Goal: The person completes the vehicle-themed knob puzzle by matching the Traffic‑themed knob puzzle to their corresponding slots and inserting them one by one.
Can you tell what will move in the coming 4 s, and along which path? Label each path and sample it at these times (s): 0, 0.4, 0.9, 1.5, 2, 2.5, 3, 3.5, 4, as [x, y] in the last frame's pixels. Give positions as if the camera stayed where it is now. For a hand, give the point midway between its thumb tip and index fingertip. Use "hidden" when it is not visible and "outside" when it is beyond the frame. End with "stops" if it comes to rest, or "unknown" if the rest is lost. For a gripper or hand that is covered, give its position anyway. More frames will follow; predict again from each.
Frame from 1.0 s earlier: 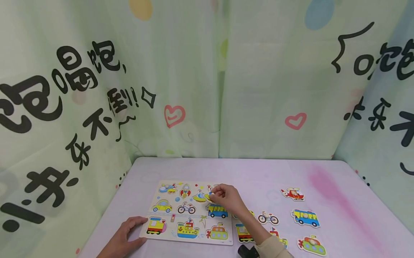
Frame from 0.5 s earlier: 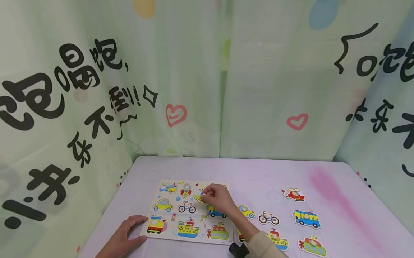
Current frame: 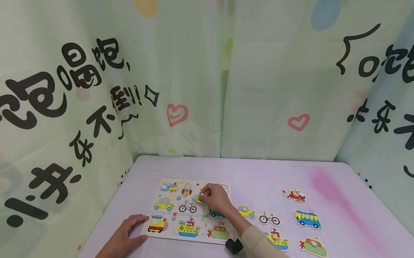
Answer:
right hand: [206, 194] [207, 194] [206, 193] [207, 193] [213, 194] [224, 193] [236, 192] [250, 192] [266, 191]

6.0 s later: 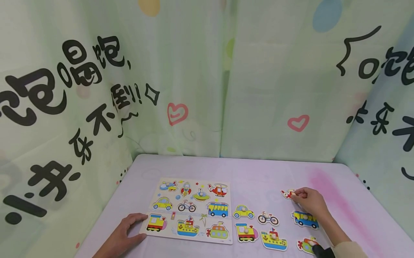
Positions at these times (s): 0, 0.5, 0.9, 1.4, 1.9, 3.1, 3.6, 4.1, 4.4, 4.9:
red helicopter puzzle piece: [291, 194] [291, 194] [292, 194] [287, 193] [273, 190] [241, 188] [228, 190] [220, 189] stops
right hand: [298, 194] [298, 195] [299, 194] [294, 193] [280, 191] [248, 188] [236, 190] [228, 188] [225, 189] [223, 189]

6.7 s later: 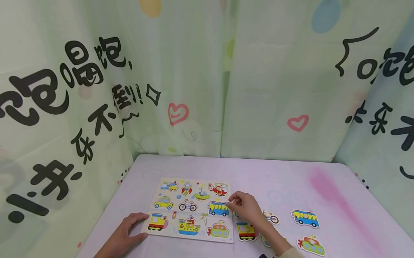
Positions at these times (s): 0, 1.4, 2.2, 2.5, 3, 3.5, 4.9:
yellow car puzzle piece: hidden [241, 211] [241, 209] [233, 209] [221, 209] [210, 209] [178, 209]
right hand: [233, 201] [247, 207] [247, 206] [239, 207] [228, 207] [216, 208] [186, 207]

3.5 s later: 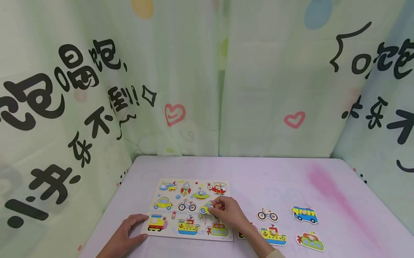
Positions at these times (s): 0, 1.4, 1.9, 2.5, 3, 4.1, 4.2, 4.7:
yellow car puzzle piece: [209, 208] [177, 209] [163, 205] stops
right hand: [216, 207] [186, 207] [178, 204] [172, 203] [170, 201] [172, 202] [173, 203] [174, 207]

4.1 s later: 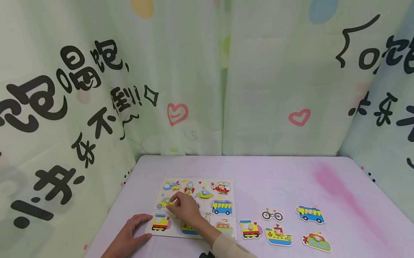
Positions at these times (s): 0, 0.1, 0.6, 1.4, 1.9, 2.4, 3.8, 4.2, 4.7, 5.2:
right hand: [176, 202] [176, 203] [177, 208] [196, 214] [215, 214] [232, 216] [268, 214] [270, 213] stops

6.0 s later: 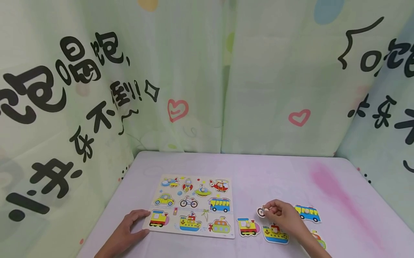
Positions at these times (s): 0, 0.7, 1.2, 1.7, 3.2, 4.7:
bicycle puzzle piece: [265, 211] [241, 221] [225, 223] [215, 218] [191, 202] [187, 202]
right hand: [268, 209] [245, 219] [230, 221] [220, 216] [197, 201] [192, 200]

